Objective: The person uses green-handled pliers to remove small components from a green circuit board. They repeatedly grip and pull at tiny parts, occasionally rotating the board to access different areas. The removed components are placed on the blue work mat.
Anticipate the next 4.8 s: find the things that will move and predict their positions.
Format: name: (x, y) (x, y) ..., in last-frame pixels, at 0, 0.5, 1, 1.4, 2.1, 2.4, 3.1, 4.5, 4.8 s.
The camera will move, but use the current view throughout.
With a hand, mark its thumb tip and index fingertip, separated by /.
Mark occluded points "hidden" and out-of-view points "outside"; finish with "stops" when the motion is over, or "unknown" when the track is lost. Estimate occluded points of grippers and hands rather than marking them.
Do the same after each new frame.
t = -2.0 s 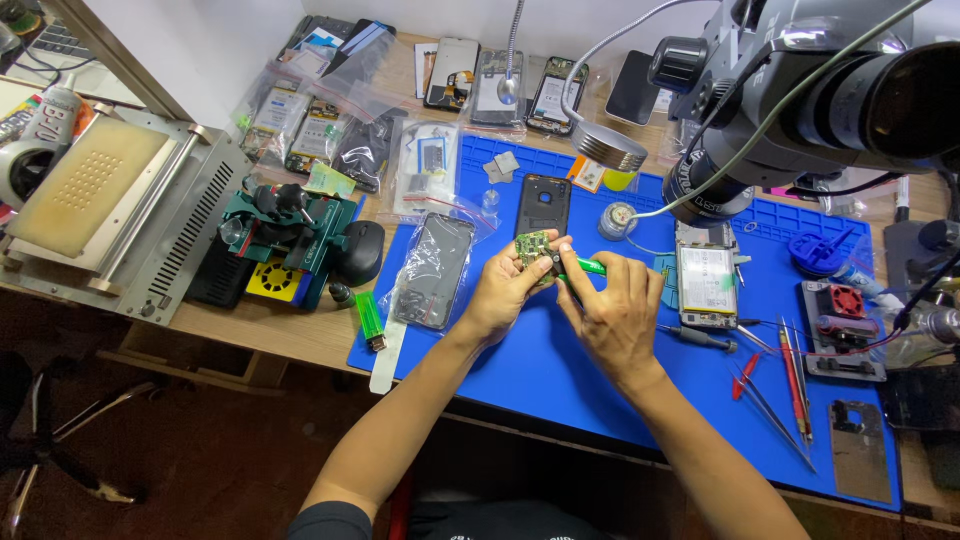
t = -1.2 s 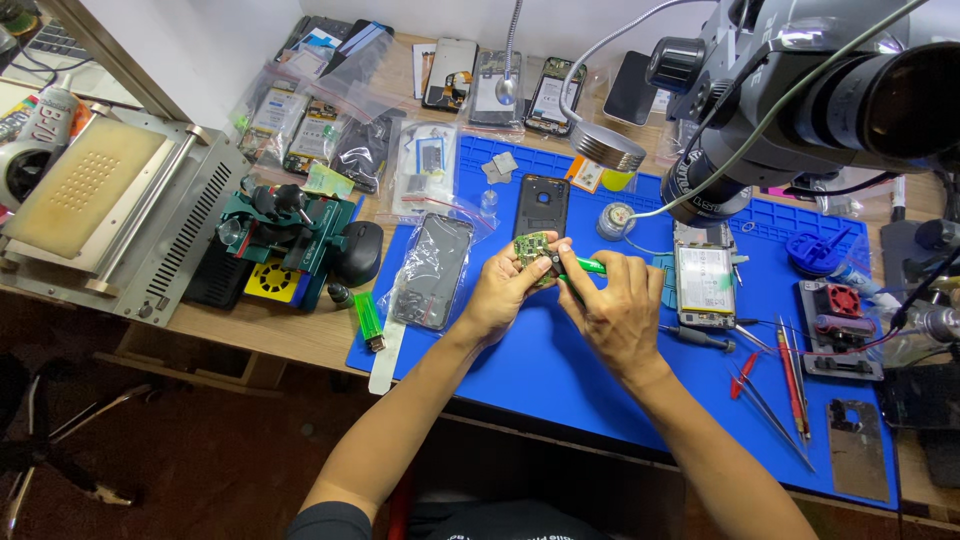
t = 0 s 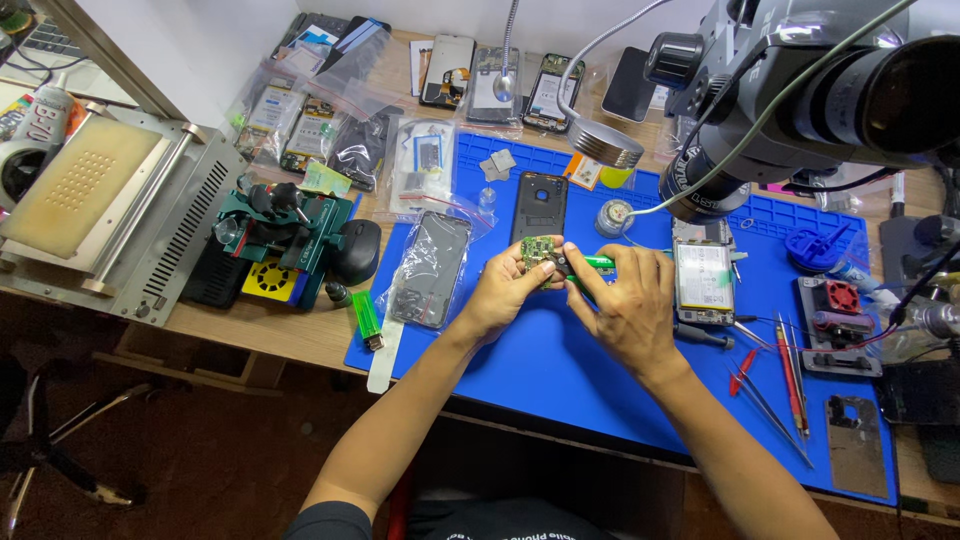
green-handled pliers: (583, 267) (583, 271) (592, 276) (598, 278) (589, 278) (587, 278) (597, 286) (589, 277) (587, 276)
left hand: (557, 261)/(559, 240) (555, 265)/(560, 245) (553, 263)/(549, 241) (550, 266)/(549, 227) (549, 266)/(546, 218) (548, 268)/(542, 216) (559, 281)/(561, 230) (556, 267)/(547, 222) (553, 266)/(545, 222)
right hand: (572, 278)/(572, 249) (568, 281)/(569, 254) (581, 284)/(580, 251) (583, 285)/(592, 253) (571, 280)/(580, 252) (572, 283)/(578, 259) (588, 289)/(588, 270) (572, 280)/(583, 253) (571, 279)/(581, 253)

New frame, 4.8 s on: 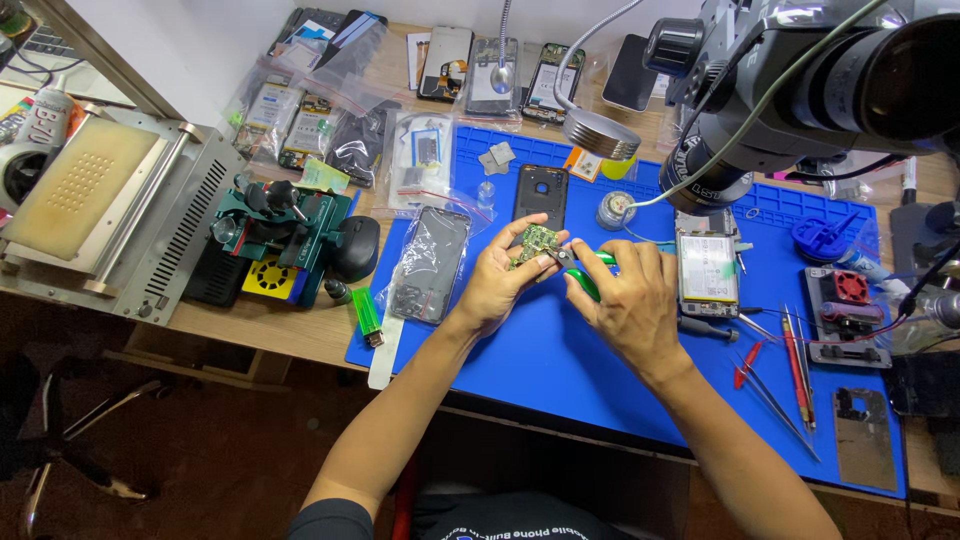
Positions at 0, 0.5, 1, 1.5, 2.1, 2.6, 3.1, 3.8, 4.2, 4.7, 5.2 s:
left hand: (552, 260)/(544, 215) (553, 259)/(547, 213) (554, 261)/(548, 214) (553, 260)/(549, 215) (554, 261)/(548, 215) (557, 263)/(553, 216) (556, 261)/(551, 215) (558, 265)/(554, 218) (557, 267)/(555, 220) (561, 272)/(562, 223) (558, 281)/(567, 231)
right hand: (570, 273)/(580, 246) (574, 273)/(585, 244) (576, 272)/(585, 246) (578, 271)/(586, 245) (580, 274)/(587, 249) (583, 271)/(589, 246) (583, 270)/(589, 248) (589, 272)/(593, 247) (588, 273)/(592, 250) (593, 274)/(595, 251) (596, 278)/(600, 257)

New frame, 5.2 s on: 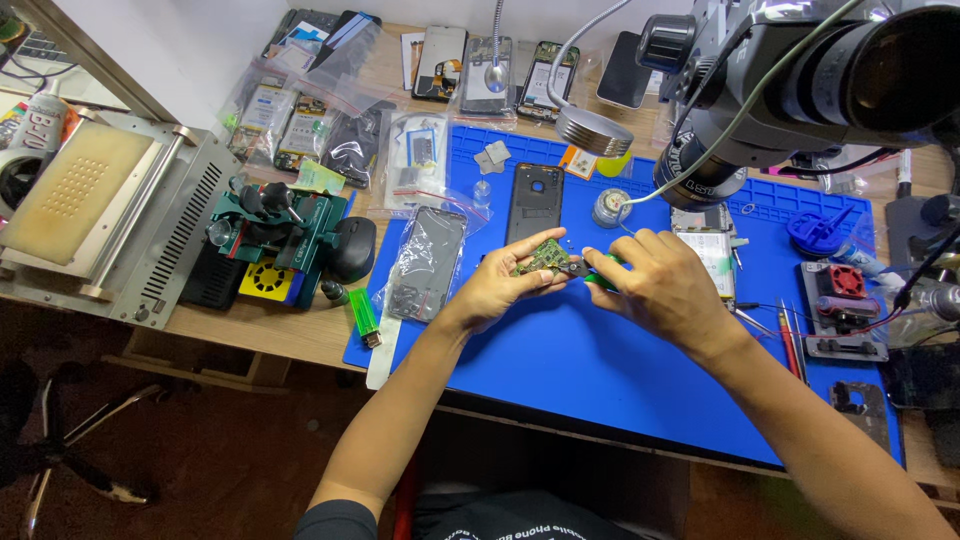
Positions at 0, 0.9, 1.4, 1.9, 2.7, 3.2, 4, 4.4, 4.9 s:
small green circuit board: (545, 258) (542, 258) (533, 241) (536, 242) (533, 237) (541, 246) (530, 237) (536, 239) (538, 238)
green-handled pliers: (598, 273) (597, 276) (602, 283) (587, 276) (579, 273) (593, 270) stops
left hand: (554, 279)/(562, 228) (556, 277)/(561, 229) (530, 241)/(526, 208) (532, 242)/(527, 206) (538, 242)/(540, 214) (545, 251)/(552, 227) (524, 231)/(538, 214) stops
right hand: (591, 275)/(595, 254) (591, 278)/(592, 258) (586, 284)/(594, 253) (569, 278)/(579, 249) (560, 273)/(565, 256) (581, 271)/(575, 274) (563, 274)/(582, 246) stops

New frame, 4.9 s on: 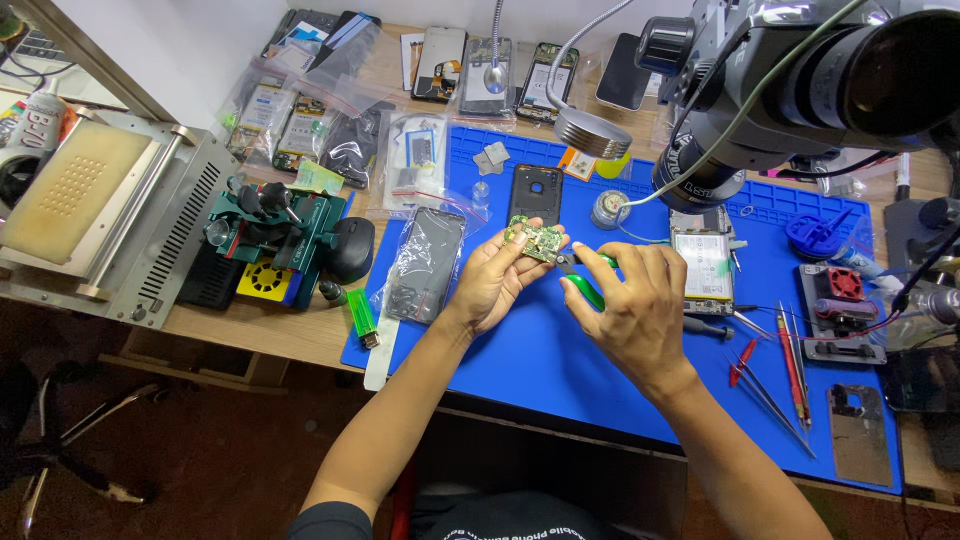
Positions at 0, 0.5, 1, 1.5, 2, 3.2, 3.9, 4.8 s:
green-handled pliers: (588, 276) (583, 270) (575, 268) (571, 263) (574, 263) (581, 265) (582, 268) (583, 273)
left hand: (527, 234)/(542, 216) (546, 255)/(540, 210) (546, 254)/(537, 214) (541, 251)/(534, 212) (548, 255)/(538, 213) (551, 258)/(547, 216) stops
right hand: (568, 278)/(581, 248) (565, 272)/(575, 245) (556, 269)/(570, 244) (551, 264)/(562, 244) (557, 265)/(565, 243) (570, 266)/(576, 246) (568, 267)/(577, 248) (573, 270)/(582, 254)

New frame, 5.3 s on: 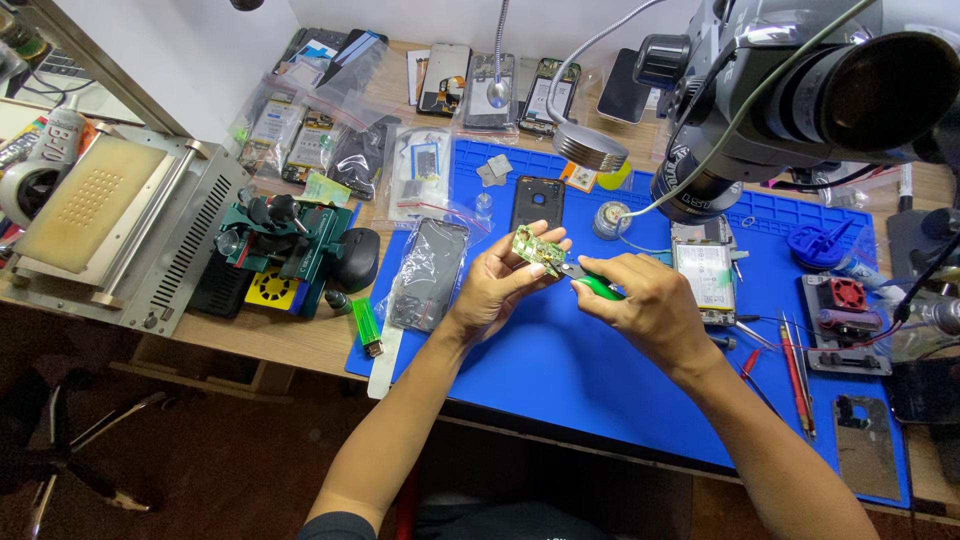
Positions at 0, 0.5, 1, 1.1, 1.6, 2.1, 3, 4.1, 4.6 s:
small green circuit board: (538, 252) (543, 253) (546, 256) (546, 257) (550, 261) (549, 261) (551, 301) (542, 296) (548, 311)
green-handled pliers: (595, 283) (607, 281) (605, 282) (605, 283) (601, 287) (595, 291) (582, 325) (613, 354) (639, 332)
left hand: (550, 271)/(545, 221) (551, 270)/(549, 224) (553, 276)/(553, 228) (555, 278)/(553, 229) (560, 283)/(557, 231) (559, 282)/(554, 235) (548, 302)/(550, 301) (532, 310)/(529, 281) (534, 292)/(538, 281)
right hand: (576, 282)/(580, 265) (580, 287)/(586, 259) (579, 286)/(587, 257) (579, 289)/(583, 259) (580, 290)/(584, 263) (575, 297)/(594, 278) (581, 325)/(593, 310) (582, 354)/(604, 314) (558, 321)/(553, 294)

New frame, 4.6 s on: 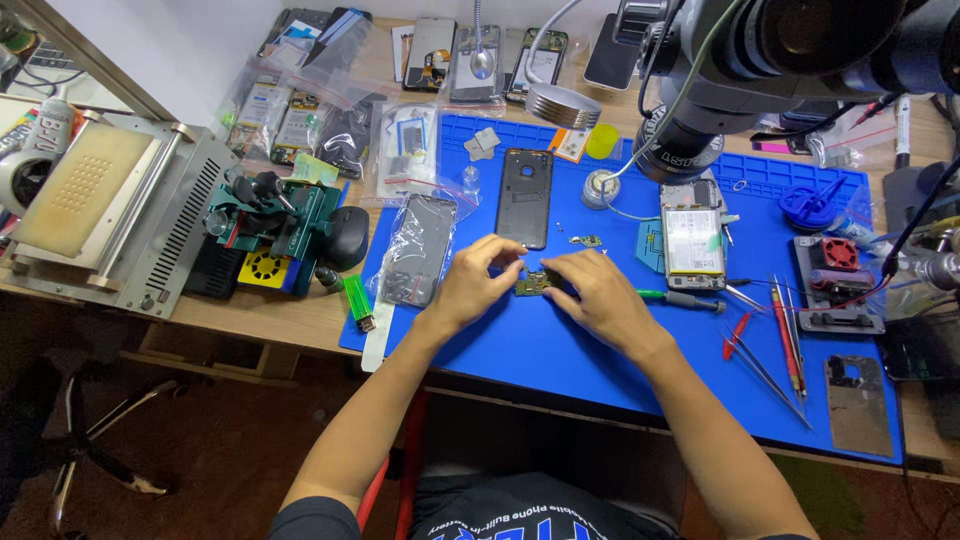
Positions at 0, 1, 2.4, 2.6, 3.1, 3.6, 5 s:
small green circuit board: (537, 282) (553, 225) (535, 203) (536, 205) (537, 210) (539, 211) (552, 264)
green-handled pliers: (642, 297) (642, 297) (642, 297) (590, 281) (561, 220) (553, 218) (576, 274)
left hand: (522, 264)/(526, 252) (554, 230)/(554, 194) (525, 203)/(537, 181) (525, 204)/(536, 185) (535, 209)/(537, 177) (540, 213)/(540, 180) (563, 274)/(559, 269)
right hand: (547, 291)/(542, 265) (564, 234)/(565, 236) (593, 324)/(604, 275) (588, 317)/(605, 286) (575, 253)/(579, 227) (570, 250)/(575, 226) (575, 294)/(603, 281)

